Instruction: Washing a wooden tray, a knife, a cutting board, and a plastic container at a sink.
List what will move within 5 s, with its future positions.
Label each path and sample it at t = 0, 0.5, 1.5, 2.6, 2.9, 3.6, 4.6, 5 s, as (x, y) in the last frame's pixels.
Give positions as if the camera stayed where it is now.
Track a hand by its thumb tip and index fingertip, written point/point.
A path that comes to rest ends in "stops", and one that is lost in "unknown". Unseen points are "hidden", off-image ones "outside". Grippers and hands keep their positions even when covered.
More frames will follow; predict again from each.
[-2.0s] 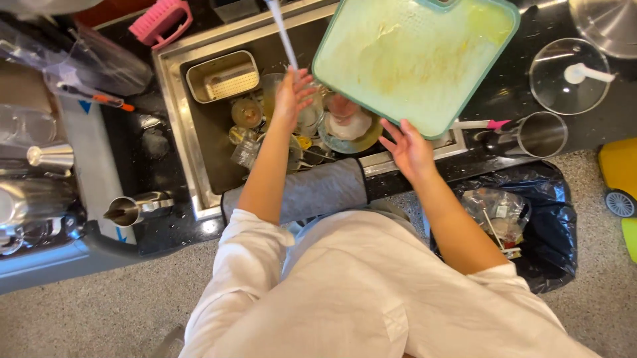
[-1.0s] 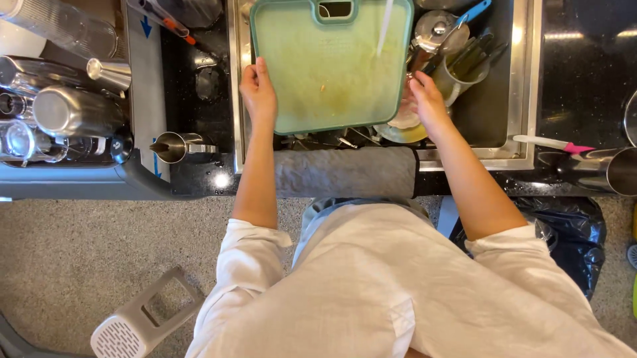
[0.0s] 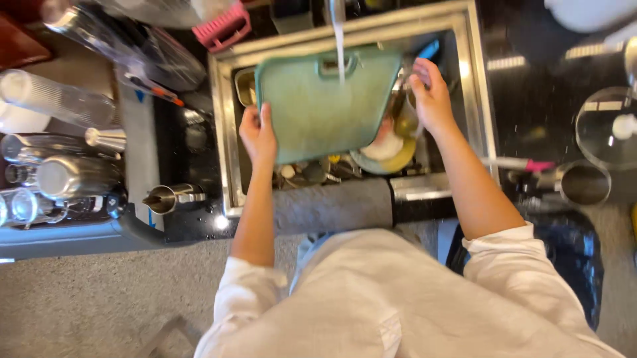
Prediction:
green cutting board: (326, 105) (300, 133) (332, 142) (333, 141) (330, 142) (325, 137) stops
blue scrubbing cloth: hidden outside (364, 123) (327, 116) (327, 113) (303, 149) (347, 149) (347, 149)
left hand: (265, 104)/(264, 120) (280, 131)/(263, 134) (299, 145)/(293, 141) (299, 146)/(296, 145) (300, 148)/(296, 146) (282, 144)/(288, 143) (285, 143)/(284, 149) (285, 142)/(284, 151)
right hand: (410, 76)/(415, 57) (345, 0)/outside (366, 117)/(372, 120) (318, 118)/(328, 109) (321, 117)/(327, 108) (300, 158)/(302, 149) (353, 144)/(355, 141) (358, 141)/(359, 139)

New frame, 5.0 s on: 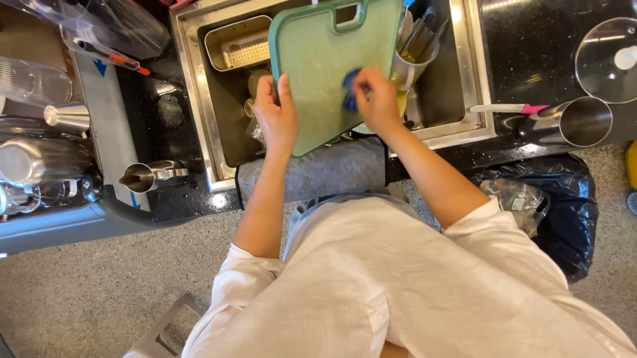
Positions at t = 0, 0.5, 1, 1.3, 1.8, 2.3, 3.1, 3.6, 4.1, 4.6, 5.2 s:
green cutting board: (330, 70) (336, 74) (329, 71) (332, 73) (332, 75) (336, 78) (325, 94) (356, 80) (341, 86) (307, 108) (310, 96)
blue scrubbing cloth: (352, 89) (384, 41) (356, 115) (361, 116) (374, 49) (285, 100) (454, 66) (342, 77) (407, 55) (395, 77) (382, 101)
left hand: (285, 77)/(284, 91) (289, 78)/(286, 86) (273, 71)/(276, 86) (273, 72)/(277, 85) (276, 78)/(280, 92) (269, 85)/(278, 97) (285, 78)/(269, 83) (311, 57)/(298, 68) (303, 75)/(285, 76) (266, 112)/(261, 91) (281, 140)/(291, 127)
right hand: (363, 79)/(365, 76) (384, 41)/(384, 39) (350, 123)/(349, 118) (358, 113)/(360, 108) (369, 37)/(374, 33) (301, 90)/(298, 85) (472, 40)/(473, 32) (336, 80)/(339, 77) (411, 22)/(399, 26) (352, 129)/(339, 113) (386, 94)/(380, 86)

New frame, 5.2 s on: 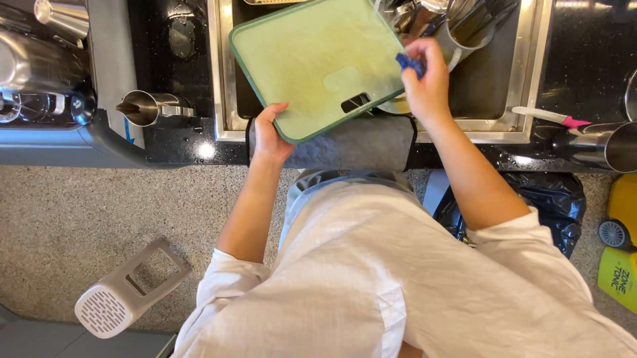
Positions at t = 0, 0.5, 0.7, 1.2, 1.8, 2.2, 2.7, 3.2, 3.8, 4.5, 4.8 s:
green cutting board: (320, 64) (326, 72) (337, 52) (323, 0) outside outside outside outside outside outside outside
blue scrubbing cloth: (410, 65) (349, 98) (339, 84) outside outside stops
left hand: (282, 105)/(295, 93) (283, 86)/(304, 81) (291, 63)/(306, 62) outside outside outside outside outside outside outside outside
right hand: (402, 75)/(397, 64) (343, 101)/(339, 95) (341, 94)/(336, 86) outside outside outside outside outside outside outside outside

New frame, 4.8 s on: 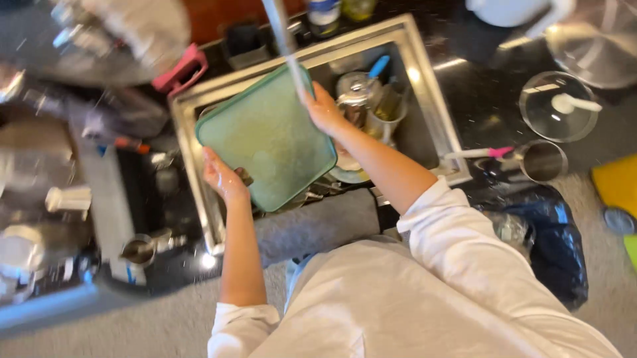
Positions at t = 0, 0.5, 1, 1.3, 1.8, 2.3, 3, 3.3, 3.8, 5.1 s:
green cutting board: (267, 137) (300, 125) (337, 94) (293, 122) (268, 134) (349, 91) (318, 93) (342, 83) (360, 83) (265, 135)
left hand: (204, 148)/(225, 149) (239, 114)/(245, 114) (278, 53)/(282, 54) (234, 112)/(245, 121) (210, 140)/(217, 140) (290, 60)/(282, 62) (256, 92)/(247, 83) (286, 84)/(275, 71) (307, 54)/(305, 62) (221, 108)/(241, 112)
right hand: (301, 90)/(303, 89) (345, 93)/(340, 103) (393, 83)/(380, 79) (335, 77)/(325, 81) (295, 82)/(293, 88) (389, 52)/(383, 55) (356, 35)/(345, 45) (386, 39)/(375, 41) (424, 51)/(410, 45) (297, 156)/(293, 144)

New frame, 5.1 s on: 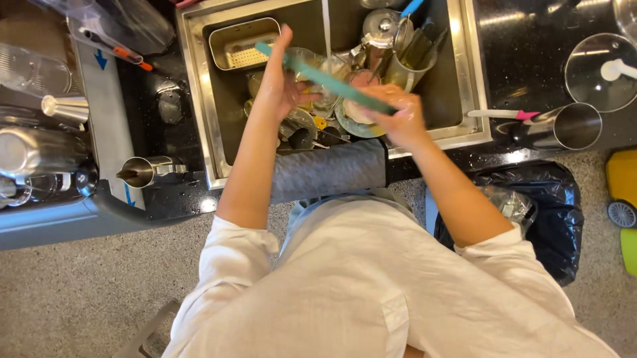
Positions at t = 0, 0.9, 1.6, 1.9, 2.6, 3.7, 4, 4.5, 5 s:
green cutting board: (326, 80) (348, 74) (431, 55) (383, 57) (320, 56) (320, 73) (335, 99) (433, 61) (345, 44)
left hand: (282, 37)/(294, 45) (282, 86)/(288, 77) (338, 68)/(354, 69) (297, 51)/(303, 56) (239, 80)/(247, 76) (251, 50)/(246, 36) (260, 98)/(260, 93) (344, 80)/(342, 77) (270, 28)/(278, 33)
right hand: (362, 112)/(361, 97) (422, 68)/(417, 57) (517, 26)/(524, 3) (462, 52)/(463, 33) (402, 28)/(400, 6) (386, 78)/(386, 64) (402, 79)/(399, 73) (522, 32)/(521, 11) (418, 39)/(413, 38)

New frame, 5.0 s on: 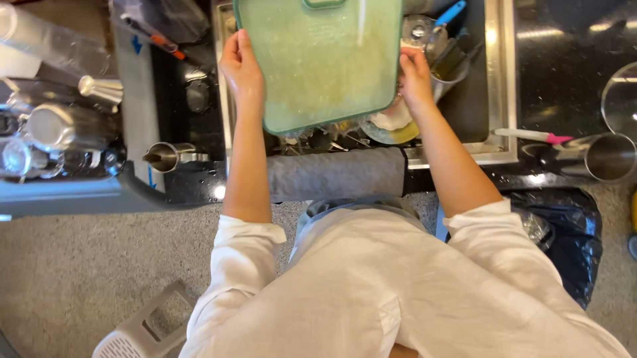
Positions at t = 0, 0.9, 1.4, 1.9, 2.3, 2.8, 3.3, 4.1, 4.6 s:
green cutting board: (323, 56) (358, 84) (415, 55) (306, 69) (254, 99) (342, 94) (315, 86) (276, 59) (310, 60)
left hand: (243, 34)/(254, 39) (286, 93)/(291, 92) (330, 38)/(324, 36) (253, 61)/(242, 41) (195, 109)/(193, 107) (272, 95)/(275, 97) (253, 77)/(256, 75) (241, 95)/(230, 88) (243, 89)/(238, 85)
right hand: (402, 57)/(399, 55) (424, 58)/(420, 44) (490, 83)/(508, 51) (381, 66)/(376, 67) (324, 39)/(333, 62) (416, 90)/(404, 87) (402, 85)/(394, 81) outside (368, 50)/(366, 43)

